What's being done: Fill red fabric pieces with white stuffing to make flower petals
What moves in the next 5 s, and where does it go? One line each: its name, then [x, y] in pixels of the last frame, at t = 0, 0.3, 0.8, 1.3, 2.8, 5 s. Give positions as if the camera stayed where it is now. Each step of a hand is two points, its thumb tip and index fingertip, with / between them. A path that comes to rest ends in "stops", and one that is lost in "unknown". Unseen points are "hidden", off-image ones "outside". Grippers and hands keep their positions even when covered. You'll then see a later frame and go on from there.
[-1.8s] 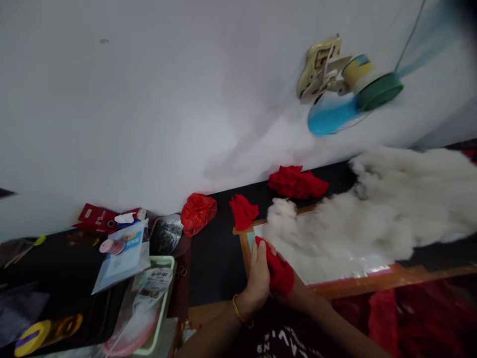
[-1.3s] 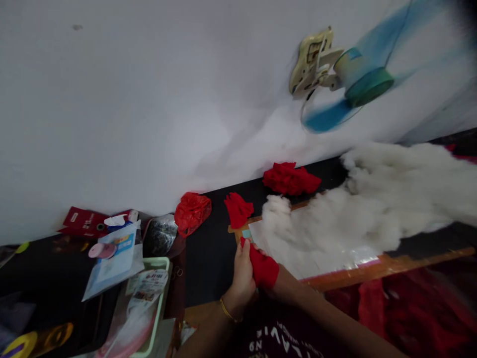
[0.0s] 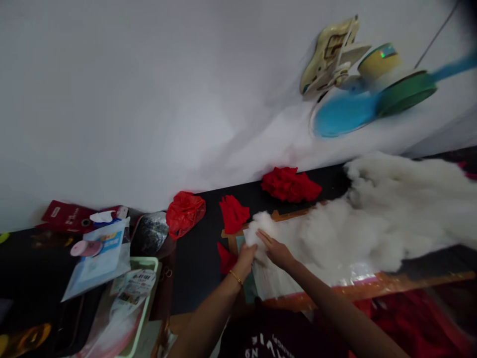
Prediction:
small tuft of white stuffing: [253, 239] [246, 244] [245, 248] [229, 250] [254, 262] [254, 257]
round clump of white stuffing: [263, 224] [274, 223] [283, 220] stops
left hand: [260, 244]/[257, 241] [246, 241]/[245, 241] [243, 244]/[241, 240] [228, 248]/[229, 244] [251, 254]/[250, 257] [247, 258]/[245, 250]
right hand: [271, 250]/[259, 236] [286, 237]/[281, 238] [264, 254]/[259, 252] [290, 237]/[289, 233] [259, 245]/[255, 241] [256, 260]/[257, 262]

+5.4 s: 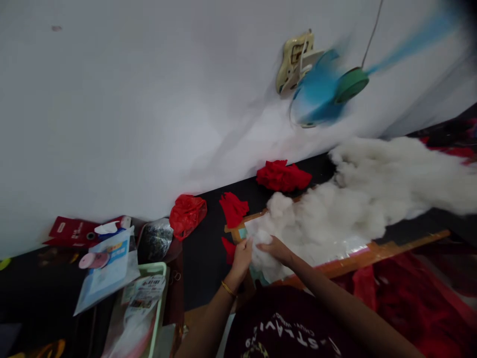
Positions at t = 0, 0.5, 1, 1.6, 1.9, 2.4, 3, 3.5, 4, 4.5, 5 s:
left hand: [253, 238]/[255, 242] [257, 237]/[256, 236] [248, 234]/[251, 237] [248, 237]/[247, 235] [249, 233]/[248, 231] [259, 238]/[256, 234] [260, 238]/[257, 233] [259, 236]/[258, 234] [258, 235]/[256, 232] [256, 243]/[254, 238] [259, 239]/[257, 233]
right hand: [258, 245]/[255, 243] [255, 245]/[253, 237] [264, 227]/[265, 234] [263, 225]/[265, 232] [262, 228]/[259, 231] [262, 237]/[260, 236] [261, 237]/[260, 236] [263, 234]/[263, 235] [260, 240]/[260, 237] [267, 236]/[267, 235] [261, 236]/[258, 238]

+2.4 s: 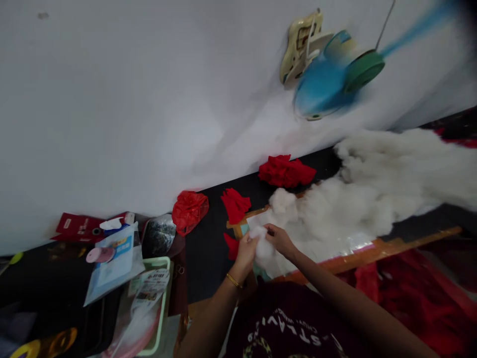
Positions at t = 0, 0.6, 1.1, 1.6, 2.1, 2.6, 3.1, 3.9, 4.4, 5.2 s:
left hand: [261, 235]/[259, 230] [262, 235]/[259, 229] [261, 233]/[260, 230] [260, 231]/[259, 228] [258, 240]/[257, 235] [262, 236]/[259, 230] [259, 234]/[257, 234] [260, 238]/[259, 239] stops
right hand: [264, 233]/[262, 233] [264, 234]/[263, 232] [266, 230]/[265, 232] [262, 236]/[262, 233] [270, 232]/[269, 231] [263, 233]/[260, 234] [263, 233]/[261, 232] [270, 240]/[265, 236] [270, 231]/[269, 231] [267, 232]/[270, 239]

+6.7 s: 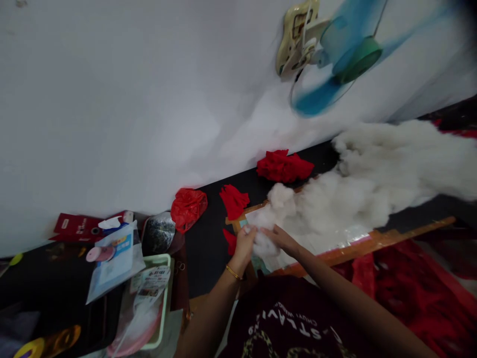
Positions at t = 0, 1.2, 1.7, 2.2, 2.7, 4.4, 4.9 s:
left hand: [258, 226]/[255, 228] [258, 232]/[262, 228] [257, 229]/[261, 227] [257, 229]/[258, 231] [259, 230]/[259, 229] [256, 232]/[262, 229] [259, 237]/[266, 235]
right hand: [263, 227]/[259, 230] [268, 224]/[267, 227] [260, 235]/[262, 233] [266, 231]/[263, 229] [266, 228]/[266, 234] [267, 242]/[262, 228] [264, 245]/[260, 236]

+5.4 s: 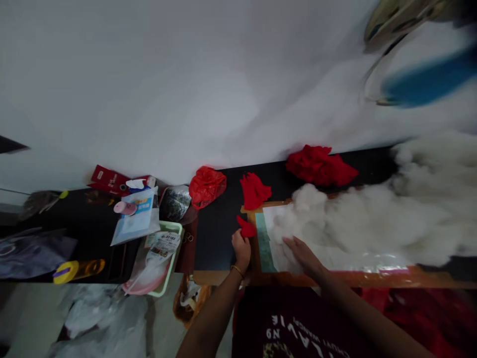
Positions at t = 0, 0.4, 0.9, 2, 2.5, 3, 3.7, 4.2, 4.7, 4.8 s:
red fabric petal piece: [247, 228] [262, 230] [271, 219] [276, 219] [282, 224] [272, 220] [285, 230] [293, 236] [286, 229] [285, 230]
small tuft of white stuffing: [286, 249] [268, 235] [278, 246] hidden hidden hidden hidden hidden hidden hidden
left hand: [246, 238]/[243, 228] [262, 224]/[264, 224] [282, 233]/[286, 228] [288, 219]/[273, 207] [279, 213]/[268, 204] [271, 211]/[266, 206] [292, 221]/[284, 216] [284, 216]/[285, 217] [282, 211]/[271, 205] [268, 207]/[270, 206]
right hand: [285, 238]/[282, 243] [269, 238]/[265, 235] [272, 234]/[273, 231] [277, 221]/[269, 220] [278, 223]/[272, 220] [272, 232]/[267, 212] [284, 245]/[272, 238] [283, 240]/[274, 228] [275, 232]/[267, 218] [276, 232]/[266, 218]

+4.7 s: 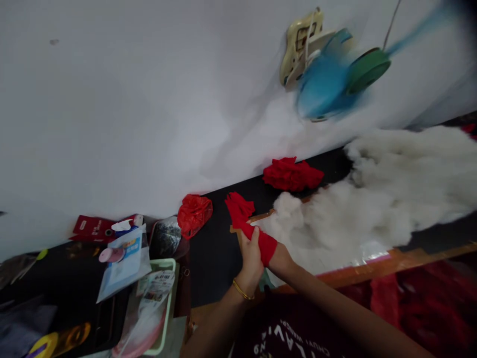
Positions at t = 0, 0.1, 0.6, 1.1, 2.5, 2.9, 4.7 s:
red fabric petal piece: [262, 243] [262, 244] [262, 246] [252, 239] [261, 237] [253, 234] [252, 237]
small tuft of white stuffing: hidden hidden hidden hidden [281, 243] [267, 242] [256, 236]
left hand: [257, 226]/[250, 222] [245, 225]/[249, 223] [244, 226]/[253, 227] [243, 228]/[247, 227] [260, 226]/[258, 224] [247, 220]/[252, 223] [252, 228]/[254, 230]
right hand: [259, 247]/[249, 235] [259, 248]/[248, 236] [265, 254]/[257, 254] unknown

